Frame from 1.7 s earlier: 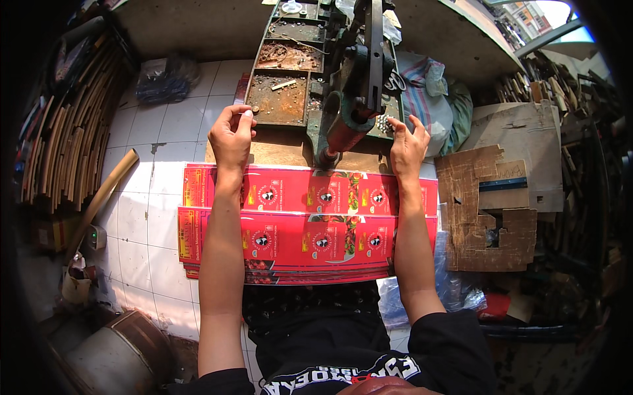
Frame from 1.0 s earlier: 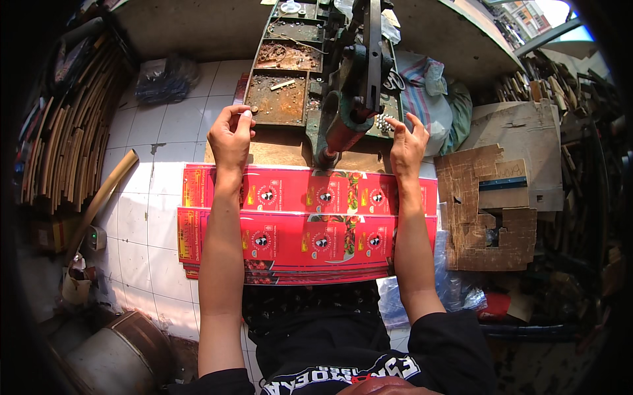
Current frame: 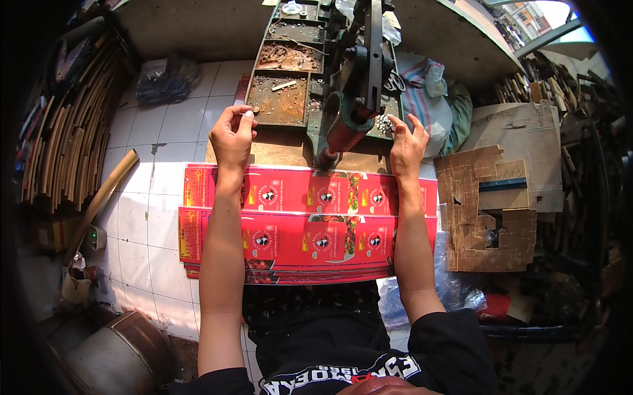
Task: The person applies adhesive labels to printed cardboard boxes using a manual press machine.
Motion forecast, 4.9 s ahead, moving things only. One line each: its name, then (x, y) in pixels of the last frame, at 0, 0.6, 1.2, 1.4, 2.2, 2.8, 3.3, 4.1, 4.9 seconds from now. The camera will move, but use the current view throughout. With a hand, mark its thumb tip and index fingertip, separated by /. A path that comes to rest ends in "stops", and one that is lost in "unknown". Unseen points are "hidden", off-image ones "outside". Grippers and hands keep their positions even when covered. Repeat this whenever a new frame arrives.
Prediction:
right hand: (400, 126)/(392, 118) (403, 125)/(393, 120) (403, 126)/(393, 122) (406, 126)/(393, 125) (394, 129)/(382, 128) (412, 127)/(394, 132) (412, 126)/(402, 121) (402, 121)/(398, 111) (452, 158)/(444, 148)

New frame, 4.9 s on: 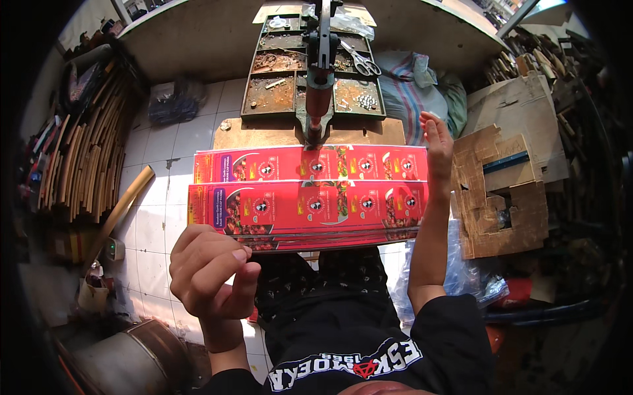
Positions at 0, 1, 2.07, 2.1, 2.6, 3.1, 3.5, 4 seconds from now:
left hand: (259, 257)/(241, 257) (195, 231)/(175, 225) (278, 254)/(272, 242) stops
right hand: (428, 120)/(421, 114) (408, 146)/(414, 134) (362, 98)/(363, 98) (362, 97)/(363, 98) (363, 95)/(359, 92) (363, 96)/(361, 94) (365, 95)/(363, 96) (350, 98)/(345, 95)

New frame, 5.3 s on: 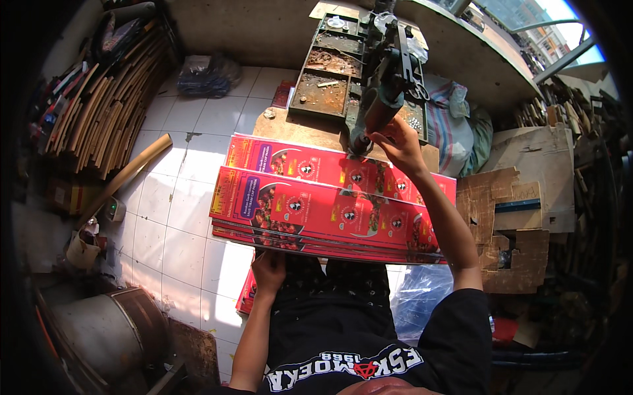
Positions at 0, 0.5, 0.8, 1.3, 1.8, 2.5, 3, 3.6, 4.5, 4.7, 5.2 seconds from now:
long red printed cardboard panel with grey back: (334, 211) (334, 211) (334, 211) (334, 211) (334, 211) (334, 211) (334, 212) (351, 210) (368, 240) (382, 252) (385, 233)
left hand: (282, 250)/(280, 245) (281, 251)/(280, 246) (281, 250)/(280, 248) (281, 250)/(279, 249) (282, 249)/(279, 246) (199, 212)/(194, 200) (211, 200)/(208, 191) (206, 197)/(202, 177) (313, 176)/(321, 165) (344, 182)/(350, 175) (351, 168)/(339, 150)
right hand: (371, 135)/(380, 128) (370, 136)/(375, 130) (393, 121)/(394, 114) (377, 135)/(375, 131) (409, 113)/(408, 109) (451, 242)/(457, 235) (451, 241)/(456, 234) (478, 248)/(480, 235) (427, 310)/(426, 288) (414, 294)/(419, 267) (411, 272)/(422, 246)

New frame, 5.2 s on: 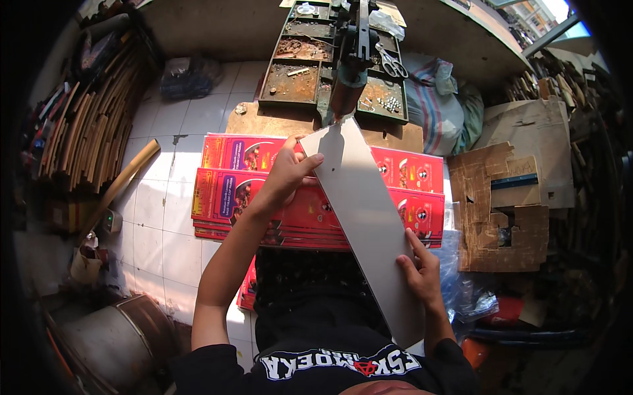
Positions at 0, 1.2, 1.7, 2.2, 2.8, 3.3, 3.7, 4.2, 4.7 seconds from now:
left hand: (324, 156)/(312, 138) (316, 156)/(308, 132) (316, 156)/(309, 133) (312, 153)/(309, 134) (311, 150)/(310, 134) (312, 151)/(310, 133) (311, 150)/(310, 133) (311, 153)/(309, 135) (313, 148)/(311, 132)

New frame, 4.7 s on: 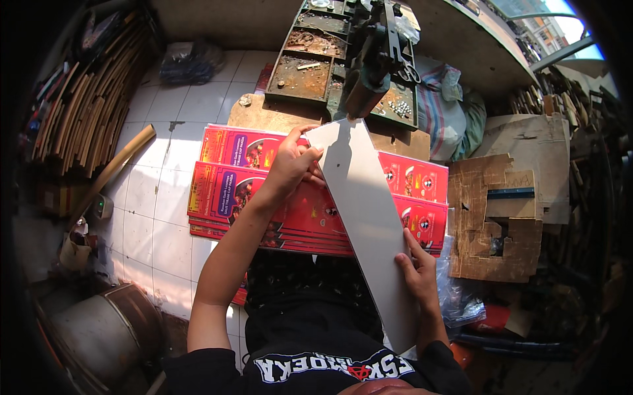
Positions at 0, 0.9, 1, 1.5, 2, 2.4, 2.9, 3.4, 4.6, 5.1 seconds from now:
long red printed cardboard panel with grey back: (368, 223) (367, 223) (366, 223) (368, 222) (367, 221) (361, 237) (364, 238) (364, 237) (366, 239) (375, 239)
left hand: (321, 149)/(319, 131) (320, 150)/(318, 127) (319, 149)/(317, 127) (322, 149)/(319, 127) (319, 147)/(316, 125) (314, 160)/(320, 141) (314, 164)/(321, 145) (316, 166)/(324, 144) (323, 166)/(331, 145) (335, 163)/(336, 147)
right hand: (400, 255)/(407, 229) (397, 255)/(405, 230) (396, 255)/(404, 230) (397, 255)/(405, 230) (396, 256)/(404, 230) (403, 262)/(398, 258) (397, 106)/(397, 102) (377, 100)/(378, 97) (396, 162)/(385, 159) (393, 251)/(409, 218)

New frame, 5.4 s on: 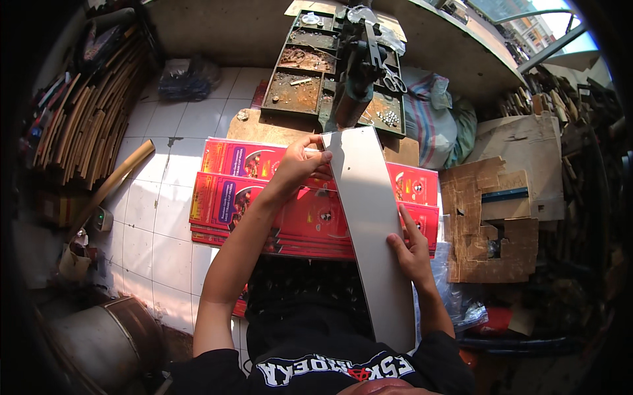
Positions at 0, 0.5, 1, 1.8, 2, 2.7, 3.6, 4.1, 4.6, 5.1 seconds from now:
long red printed cardboard panel with grey back: (375, 227) (373, 221) (373, 220) (372, 222) (371, 223) (372, 221) (374, 227) (386, 237) (388, 218) (387, 217)
left hand: (331, 154)/(328, 142) (332, 152)/(329, 140) (332, 152)/(328, 139) (332, 155)/(328, 133) (332, 154)/(327, 133) (332, 153)/(327, 132) (329, 161)/(324, 138) (337, 168)/(337, 140) (293, 182)/(312, 176) (294, 195)/(302, 189)
right hand: (390, 236)/(402, 207) (388, 233)/(399, 206) (390, 233)/(401, 203) (388, 233)/(399, 206) (388, 232)/(399, 205) (388, 231)/(398, 205) (400, 243)/(389, 226) (412, 294)/(381, 251) (404, 262)/(415, 232) (407, 255)/(415, 229)

